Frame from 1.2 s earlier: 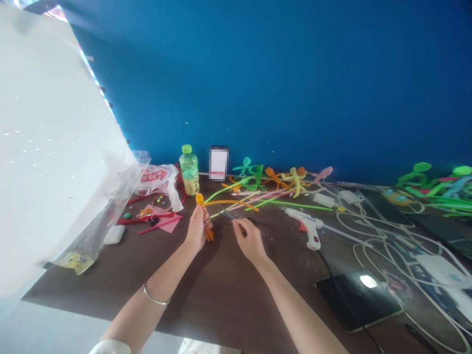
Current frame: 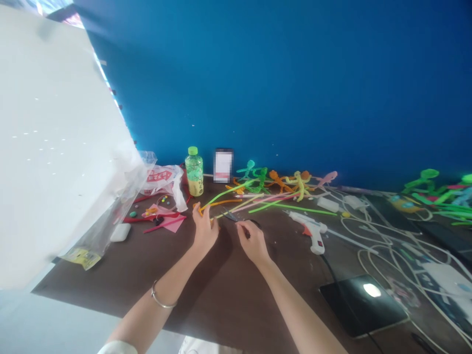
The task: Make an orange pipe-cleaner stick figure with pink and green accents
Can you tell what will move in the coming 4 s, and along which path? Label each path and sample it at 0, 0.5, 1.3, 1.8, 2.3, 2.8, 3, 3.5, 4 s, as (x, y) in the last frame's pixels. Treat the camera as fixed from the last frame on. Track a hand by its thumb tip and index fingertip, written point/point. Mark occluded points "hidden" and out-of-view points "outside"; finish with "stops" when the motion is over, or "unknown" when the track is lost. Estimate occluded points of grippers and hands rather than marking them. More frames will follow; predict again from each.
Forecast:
short pink pipe cleaner: (156, 229) (156, 229) (248, 220) (243, 223) (234, 227) (236, 226) (237, 228) (236, 227) (236, 223)
left hand: (214, 219)/(212, 205) (183, 222)/(190, 222) (229, 224)/(229, 221) (235, 232)/(233, 228) (227, 225)/(232, 225) (230, 225)/(230, 224) (231, 229)/(232, 227) (229, 226)/(230, 225) (229, 226)/(228, 229)

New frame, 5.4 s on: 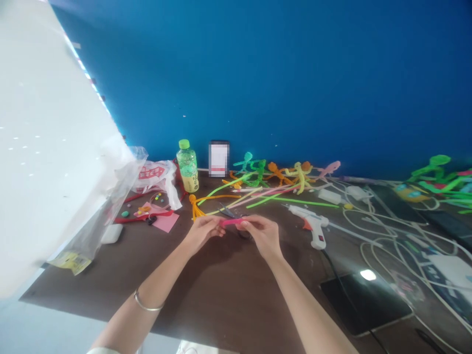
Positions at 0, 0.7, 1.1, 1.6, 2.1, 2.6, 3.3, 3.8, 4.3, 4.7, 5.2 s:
orange pipe-cleaner figure: (195, 206) (195, 206) (197, 210) (201, 204) (196, 204) (182, 204) (210, 212) stops
short pink pipe cleaner: (232, 222) (231, 224) (233, 228) (230, 236) stops
white hot glue gun: (313, 224) (313, 224) (313, 224) (313, 224) (313, 221) (300, 207) (248, 216) (249, 214) (247, 214) (246, 215) (243, 215)
left hand: (222, 221)/(226, 222) (221, 227)/(226, 228) (201, 210)/(193, 211) (202, 208)/(198, 206) (198, 204)/(203, 206) (186, 207)/(190, 203) (211, 215)/(218, 224) stops
right hand: (241, 221)/(243, 219) (240, 223)/(241, 223) (242, 220)/(242, 219) (248, 218)/(245, 214) (296, 223)/(309, 225) (286, 215)/(299, 213) (242, 228)/(254, 218) (244, 227)/(255, 217) stops

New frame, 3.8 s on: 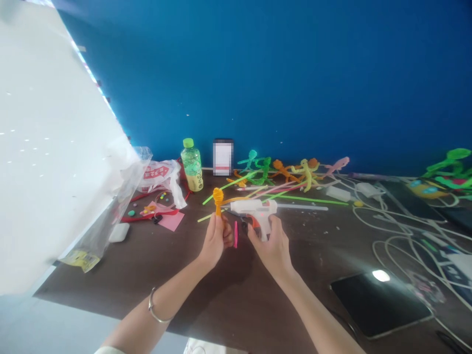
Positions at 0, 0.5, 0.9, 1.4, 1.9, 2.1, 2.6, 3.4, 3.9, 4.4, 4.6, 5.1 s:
orange pipe-cleaner figure: (218, 208) (218, 208) (218, 209) (217, 208) (189, 199) (191, 199) (202, 202) (214, 206) (215, 206) (219, 209) stops
short pink pipe cleaner: (236, 234) (236, 234) (236, 234) (236, 234) (236, 234) (236, 234) (235, 226) (224, 223) (228, 225) (227, 223) (227, 224) (234, 224)
white hot glue gun: (257, 211) (257, 211) (256, 211) (255, 211) (297, 214) (305, 221) stops
left hand: (218, 215)/(225, 223) (219, 215)/(226, 223) (218, 215)/(225, 223) (218, 214)/(224, 223) (194, 205)/(202, 209) (194, 204)/(201, 209) (205, 206)/(211, 214) (216, 213)/(222, 217) (217, 214)/(224, 216) (223, 218)/(226, 222) (227, 220)/(227, 221) (231, 224)/(227, 218)
right hand: (251, 226)/(262, 216) (253, 225)/(262, 216) (255, 225)/(261, 216) (255, 225)/(261, 216) (289, 221)/(302, 219) (281, 218)/(287, 218) (238, 229)/(239, 230) (225, 220)/(224, 222) (230, 222)/(229, 223) (233, 223)/(226, 217) (233, 223)/(226, 217) (238, 224)/(231, 213)

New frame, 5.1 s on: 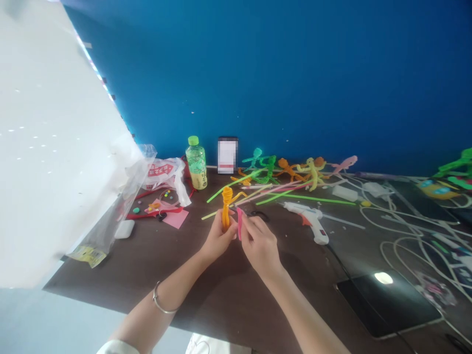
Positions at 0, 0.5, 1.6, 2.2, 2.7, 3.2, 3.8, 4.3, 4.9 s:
orange pipe-cleaner figure: (226, 208) (229, 210) (225, 213) (219, 211) (232, 214) (233, 213) (235, 213) stops
left hand: (237, 222)/(233, 217) (240, 224)/(235, 223) (237, 219)/(237, 226) (217, 206)/(225, 210) (231, 215)/(237, 220) (232, 216)/(238, 216) (234, 218)/(240, 217) (236, 219)/(242, 216) (235, 219)/(238, 214)
right hand: (245, 223)/(237, 211) (245, 226)/(237, 215) (244, 219)/(245, 220) (248, 218)/(249, 222) (239, 222)/(242, 226) stops

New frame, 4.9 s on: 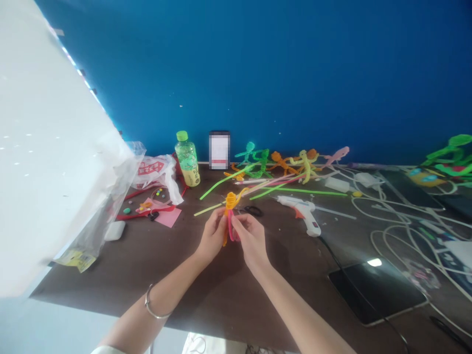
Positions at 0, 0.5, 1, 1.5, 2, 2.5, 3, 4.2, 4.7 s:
left hand: (226, 216)/(230, 210) (234, 223)/(233, 208) (233, 223)/(233, 210) (238, 233)/(235, 210) (235, 227)/(236, 211) (224, 216)/(236, 211) (232, 222)/(235, 210) (225, 213)/(232, 222) (222, 212)/(226, 225)

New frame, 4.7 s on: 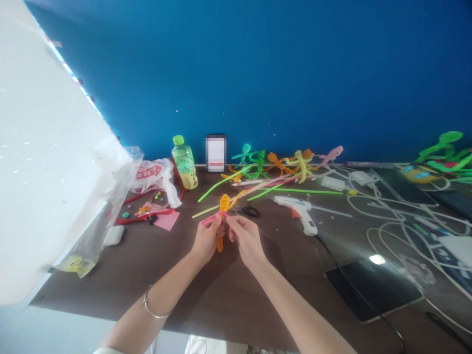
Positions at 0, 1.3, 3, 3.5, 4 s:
left hand: (218, 214)/(223, 226) (227, 219)/(231, 222) (223, 217)/(223, 226) (219, 215)/(221, 227) unknown
right hand: (229, 216)/(227, 223) (231, 217)/(236, 227) (226, 218)/(230, 228) (226, 218)/(230, 229) (230, 217)/(229, 225)

